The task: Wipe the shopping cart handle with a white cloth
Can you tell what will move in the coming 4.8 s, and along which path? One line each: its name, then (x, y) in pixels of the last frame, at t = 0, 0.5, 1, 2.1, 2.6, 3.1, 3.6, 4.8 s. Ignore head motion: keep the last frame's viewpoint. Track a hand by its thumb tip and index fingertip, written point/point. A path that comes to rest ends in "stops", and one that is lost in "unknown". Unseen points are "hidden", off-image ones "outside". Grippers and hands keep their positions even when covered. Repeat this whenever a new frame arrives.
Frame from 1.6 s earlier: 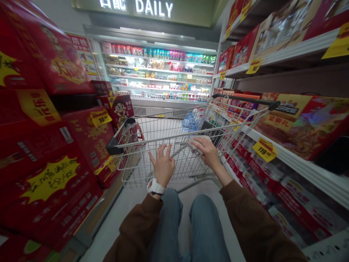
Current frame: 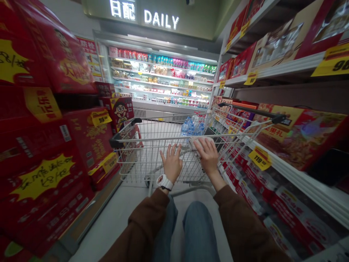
metal wire shopping cart: (179, 148) (179, 148) (178, 148) (176, 149) (175, 148) (174, 148) (176, 147) (170, 147)
white cloth: (201, 144) (200, 143) (198, 146) (203, 146) (209, 144) (214, 143) (216, 142) (218, 143)
left hand: (178, 159)/(180, 145) (178, 159)/(180, 145) (177, 159)/(181, 145) (177, 159)/(180, 146) (177, 158)/(180, 146) (189, 163)/(188, 149) (199, 156)/(200, 142) (189, 157)/(190, 144)
right hand: (204, 151)/(193, 143) (202, 153)/(192, 144) (200, 155)/(190, 146) (209, 157)/(198, 146) (212, 155)/(201, 144) (219, 154)/(207, 143) (221, 154)/(210, 142) (221, 154)/(212, 142)

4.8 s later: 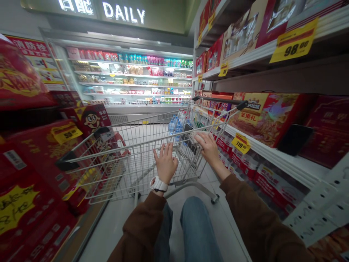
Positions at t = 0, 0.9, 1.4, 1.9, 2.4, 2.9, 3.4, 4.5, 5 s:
white cloth: (199, 138) (209, 135) (212, 126) (205, 127) (193, 131) (206, 131) (197, 129) (184, 134) (177, 136)
left hand: (173, 157)/(173, 143) (172, 157)/(171, 143) (174, 159)/(172, 144) (176, 159)/(175, 144) (177, 159)/(178, 144) (156, 166)/(156, 152) (133, 169)/(133, 155) (141, 169)/(140, 155) (154, 170)/(152, 154)
right hand: (204, 147)/(193, 138) (211, 143)/(204, 133) (214, 134)/(207, 121) (209, 134)/(200, 125) (200, 139)/(190, 130) (210, 138)/(202, 127) (203, 138)/(194, 128) (192, 140)/(181, 131) (181, 145)/(173, 135)

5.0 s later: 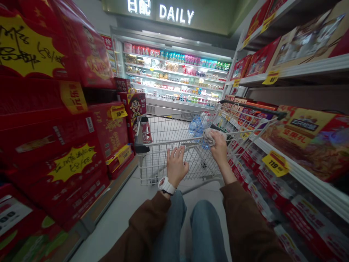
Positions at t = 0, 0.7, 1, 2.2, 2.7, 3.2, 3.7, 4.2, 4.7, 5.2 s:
metal wire shopping cart: (190, 146) (187, 146) (186, 146) (190, 139) (191, 138) (202, 137) (207, 138) (212, 140) (215, 143) (214, 143)
white cloth: (212, 136) (198, 139) (202, 137) (197, 142) (205, 139) (227, 150) (236, 151) (238, 152) (222, 150) (207, 147)
left hand: (184, 162)/(185, 147) (165, 164)/(166, 147) (157, 160)/(156, 142) (174, 159)/(179, 144) (187, 160)/(195, 145) (194, 157)/(202, 142) (194, 150)/(197, 140) (199, 155)/(204, 143) (192, 154)/(199, 143) (190, 152)/(193, 139)
right hand: (213, 146)/(207, 134) (204, 150)/(195, 137) (207, 144)/(198, 134) (201, 150)/(192, 142) (212, 149)/(202, 137) (235, 159)/(224, 147) (235, 159)/(230, 145) (237, 162)/(231, 147) (225, 160)/(216, 145) (210, 158)/(199, 146)

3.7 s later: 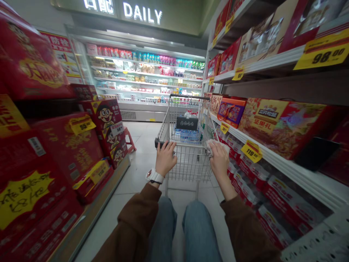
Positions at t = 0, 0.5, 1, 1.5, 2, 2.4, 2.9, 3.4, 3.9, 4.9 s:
metal wire shopping cart: (185, 140) (190, 141) (193, 143) (192, 144) (194, 143) (195, 144) (194, 144) (193, 146) stops
white cloth: (215, 148) (216, 149) (201, 149) (186, 149) (208, 153) (194, 160) (190, 161) (191, 162) (190, 161) (196, 160)
left hand: (173, 155)/(176, 143) (179, 159)/(183, 146) (172, 160)/(178, 146) (169, 158)/(171, 144) (181, 161)/(183, 145) (181, 163)/(183, 146) (176, 163)/(177, 146) (173, 166)/(175, 148) (169, 166)/(174, 147) (167, 166)/(172, 148)
right hand: (215, 156)/(209, 143) (217, 158)/(209, 145) (205, 159)/(195, 146) (191, 160)/(177, 150) (210, 165)/(200, 151) (195, 166)/(187, 157) (190, 168)/(182, 159) (190, 167)/(181, 159) (193, 170)/(181, 160) (198, 171)/(186, 160)

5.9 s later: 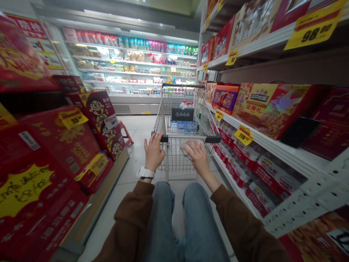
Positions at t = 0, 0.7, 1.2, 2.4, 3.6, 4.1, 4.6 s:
white cloth: (191, 148) (202, 146) (202, 150) (207, 149) (204, 154) (201, 152) (199, 150)
left hand: (160, 150)/(163, 134) (162, 150)/(160, 134) (184, 169)/(188, 155) (187, 165)/(189, 152) (189, 168)/(190, 154) (176, 166)/(178, 154) (166, 163)/(171, 151)
right hand: (197, 157)/(184, 147) (205, 157)/(193, 145) (206, 160)/(196, 148) (209, 160)/(199, 150) (207, 163)/(197, 152) (205, 163)/(194, 152) (202, 161)/(192, 149)

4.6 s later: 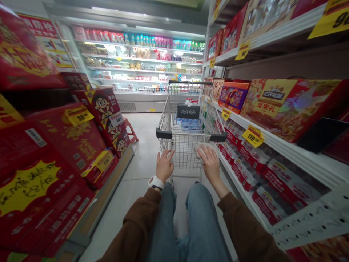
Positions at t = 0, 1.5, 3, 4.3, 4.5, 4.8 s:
metal wire shopping cart: (189, 130) (194, 132) (197, 133) stops
left hand: (170, 163)/(174, 151) (179, 169)/(183, 155) (185, 171)/(188, 156) (185, 172)/(188, 157) (186, 173)/(189, 157) (175, 170)/(176, 155)
right hand: (208, 163)/(197, 150) (211, 165)/(200, 152) (210, 166)/(199, 154) (205, 166)/(194, 153) (204, 167)/(194, 156) (203, 166)/(192, 153)

